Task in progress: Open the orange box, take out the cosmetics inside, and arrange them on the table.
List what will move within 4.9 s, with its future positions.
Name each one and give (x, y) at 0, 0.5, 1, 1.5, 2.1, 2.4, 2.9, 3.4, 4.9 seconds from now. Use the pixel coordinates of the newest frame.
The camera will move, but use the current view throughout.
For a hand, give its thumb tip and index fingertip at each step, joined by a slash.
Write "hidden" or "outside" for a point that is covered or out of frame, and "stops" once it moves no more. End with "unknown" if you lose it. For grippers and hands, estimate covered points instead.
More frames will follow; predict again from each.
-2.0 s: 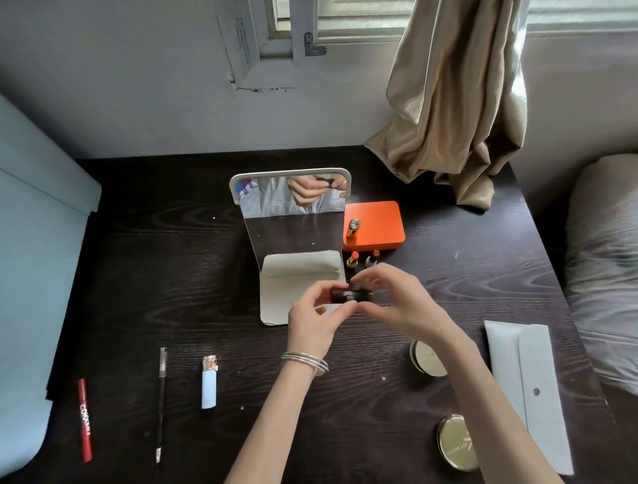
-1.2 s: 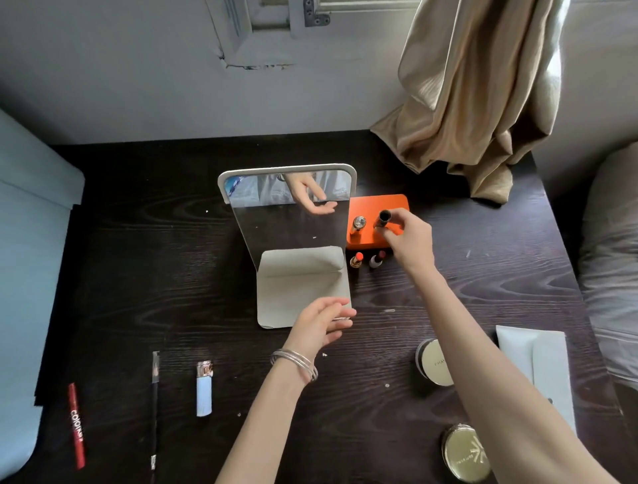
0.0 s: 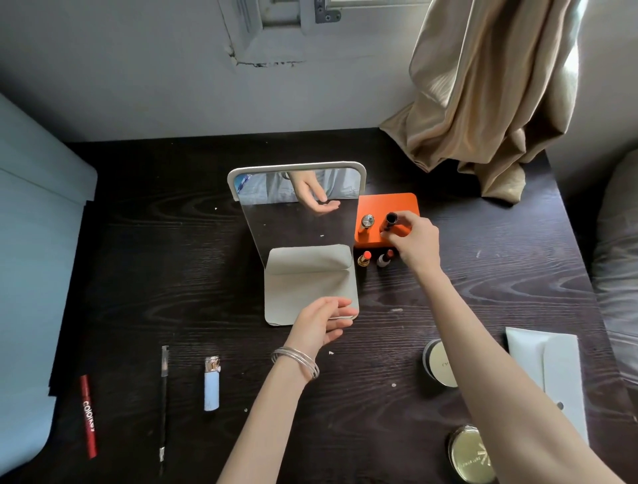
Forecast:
light blue lipstick cap: (211, 391) (211, 391) (230, 379) (251, 366) (356, 341) (356, 364) (353, 367) (352, 370) hidden
rose gold lipstick: (212, 364) (212, 364) (217, 361) (222, 356) (332, 395) (306, 373) (301, 366) (308, 364) (329, 364)
left hand: (336, 302)/(352, 302) (293, 330)/(302, 321) (216, 360)/(208, 346) (238, 358)/(232, 347) (335, 407)/(335, 387) (315, 378)/(315, 371) (305, 367)/(307, 359) (316, 365)/(315, 359) (343, 360)/(326, 370)
right hand: (383, 233)/(389, 217) (345, 298)/(350, 286) (256, 365)/(256, 355) (240, 374)/(248, 352) (350, 323)/(339, 338) (349, 353)/(350, 341) (345, 369)/(350, 361) (339, 375)/(362, 337) (326, 352)/(304, 358)

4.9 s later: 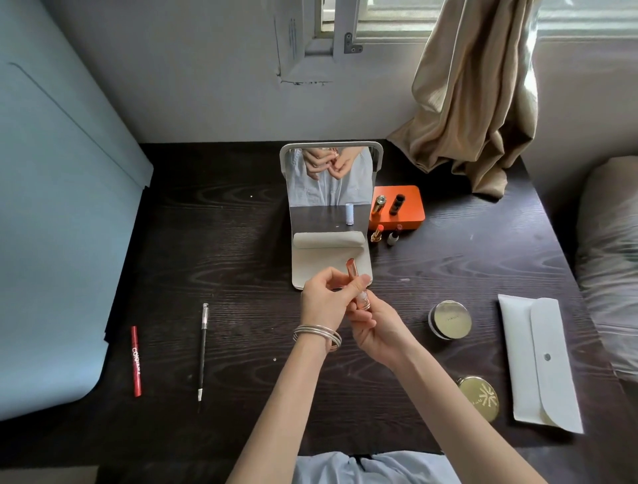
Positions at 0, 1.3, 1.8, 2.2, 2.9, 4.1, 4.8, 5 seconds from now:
rose gold lipstick: (358, 286) (352, 289) (350, 290) (352, 286) (355, 282) (416, 235) (410, 233) (411, 233)
left hand: (371, 274)/(357, 285) (353, 268)/(349, 269) (353, 269)/(347, 269) (359, 267)/(350, 266) (359, 265)/(352, 265) (364, 269)/(367, 260) (359, 273)/(363, 266) (361, 274)/(364, 267)
right hand: (354, 283)/(337, 283) (362, 285)/(342, 284) (358, 290)/(344, 286) (360, 285)/(344, 284) (361, 280)/(346, 281) (413, 240)/(419, 232) (408, 241)/(412, 229) (408, 241)/(413, 228)

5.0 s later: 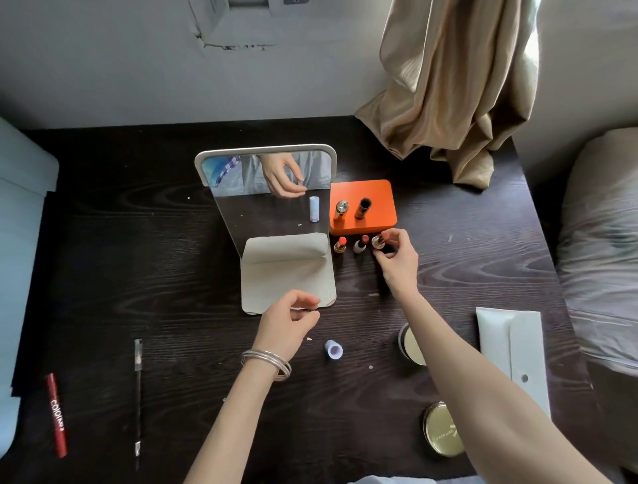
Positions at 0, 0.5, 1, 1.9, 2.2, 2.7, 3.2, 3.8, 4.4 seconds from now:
light blue lipstick cap: (333, 349) (333, 349) (333, 349) (370, 287) (407, 199) (385, 204) stops
left hand: (315, 308)/(319, 299) (317, 313)/(321, 303) (309, 336)/(325, 317) (348, 304)/(343, 276) (342, 282)/(347, 268) (339, 275)/(347, 267) (343, 280)/(350, 272) (343, 278)/(350, 273) (334, 289)/(342, 281)
right hand: (376, 249)/(382, 236) (379, 251)/(385, 238) (371, 323)/(361, 296) (354, 296)/(359, 281) (396, 211)/(402, 200) (379, 211)/(383, 201) (380, 212)/(383, 203) (381, 215)/(384, 201) (382, 229)/(398, 195)

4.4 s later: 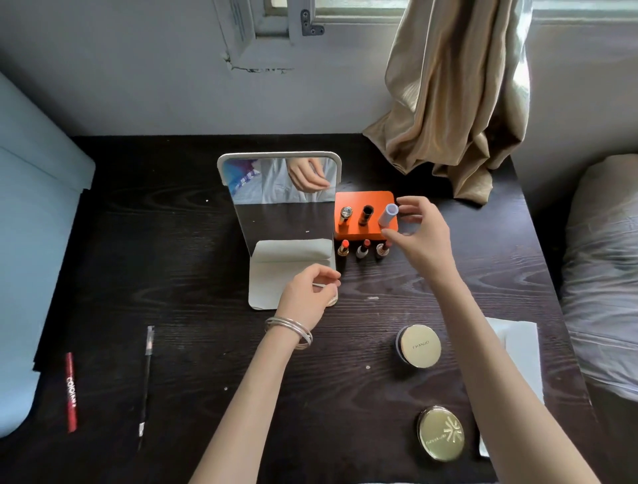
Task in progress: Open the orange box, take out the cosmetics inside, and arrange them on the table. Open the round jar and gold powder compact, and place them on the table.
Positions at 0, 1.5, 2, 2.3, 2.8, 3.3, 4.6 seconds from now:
round clear powder jar: (416, 347) (416, 347) (407, 345) (391, 349) (303, 351) (281, 345) (278, 340)
round gold jar lid: (421, 345) (421, 345) (409, 338) (395, 339) (304, 344) (274, 352) (288, 338)
left hand: (334, 283)/(342, 276) (244, 365)/(251, 355) (338, 373)/(344, 365) (344, 382)/(345, 343) (324, 383)/(297, 325) (295, 392)/(285, 341) (302, 368)/(282, 308)
right hand: (381, 231)/(397, 201) (272, 374)/(288, 343) (394, 347)/(405, 319) (379, 346)/(397, 324) (277, 351)/(298, 314) (250, 369)/(253, 327) (282, 370)/(267, 301)

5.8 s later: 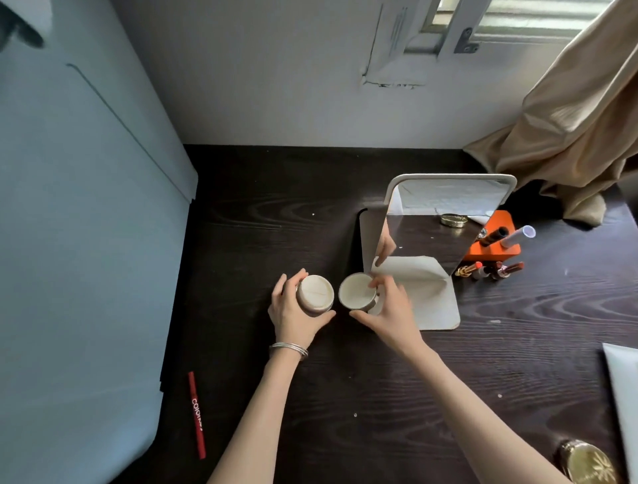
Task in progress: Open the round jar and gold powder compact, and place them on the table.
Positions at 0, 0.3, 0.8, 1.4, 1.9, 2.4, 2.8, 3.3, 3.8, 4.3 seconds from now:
round clear powder jar: (315, 294) (318, 298) (314, 301) (318, 302) (346, 307) stops
round gold jar lid: (357, 291) (355, 299) (351, 301) (392, 302) (395, 306) (331, 262) (331, 257) (342, 264) stops
left hand: (335, 314)/(306, 272) (335, 315)/(310, 274) (324, 322)/(295, 271) (330, 318)/(297, 270) (361, 325)/(329, 271) (335, 293)/(322, 242) (334, 279)/(320, 245) (340, 280)/(333, 246) (333, 279)/(330, 256) (468, 376)/(470, 356)
right hand: (350, 312)/(369, 288) (349, 318)/(368, 283) (349, 320)/(361, 279) (379, 321)/(407, 285) (381, 327)/(410, 287) (329, 287)/(340, 243) (342, 286)/(348, 244) (369, 301)/(366, 273) (395, 310)/(398, 272) (521, 408)/(521, 366)

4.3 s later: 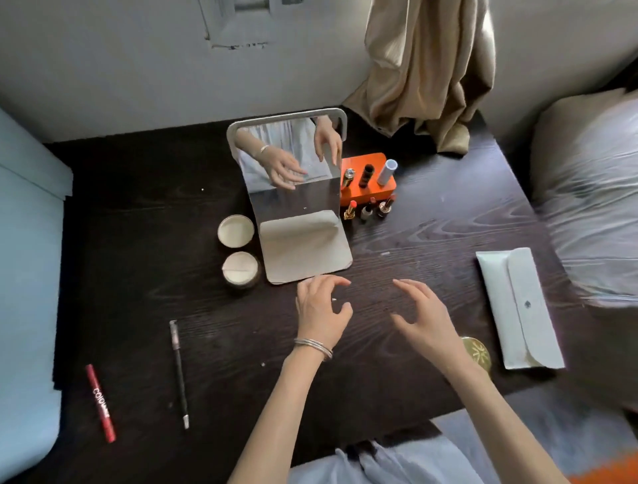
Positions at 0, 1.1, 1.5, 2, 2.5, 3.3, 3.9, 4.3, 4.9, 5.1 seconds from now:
gold powder compact: (477, 353) (447, 346) (399, 299) (338, 296) (333, 296) (332, 287) (338, 298) (327, 295) (317, 289) (323, 295)
left hand: (347, 301)/(348, 283) (446, 337)/(442, 324) (390, 288)/(403, 287) (341, 294)/(338, 276) (340, 300)/(334, 277) (347, 293)/(335, 270) (338, 295)/(331, 276) (329, 293)/(329, 280) (300, 270)/(337, 279) (314, 283)/(334, 286)
right hand: (394, 317)/(392, 282) (451, 366)/(447, 326) (398, 320)/(386, 276) (331, 313)/(315, 281) (327, 321)/(310, 290) (334, 308)/(319, 274) (333, 310)/(316, 269) (330, 309)/(322, 289) (331, 305)/(299, 272) (329, 314)/(299, 279)

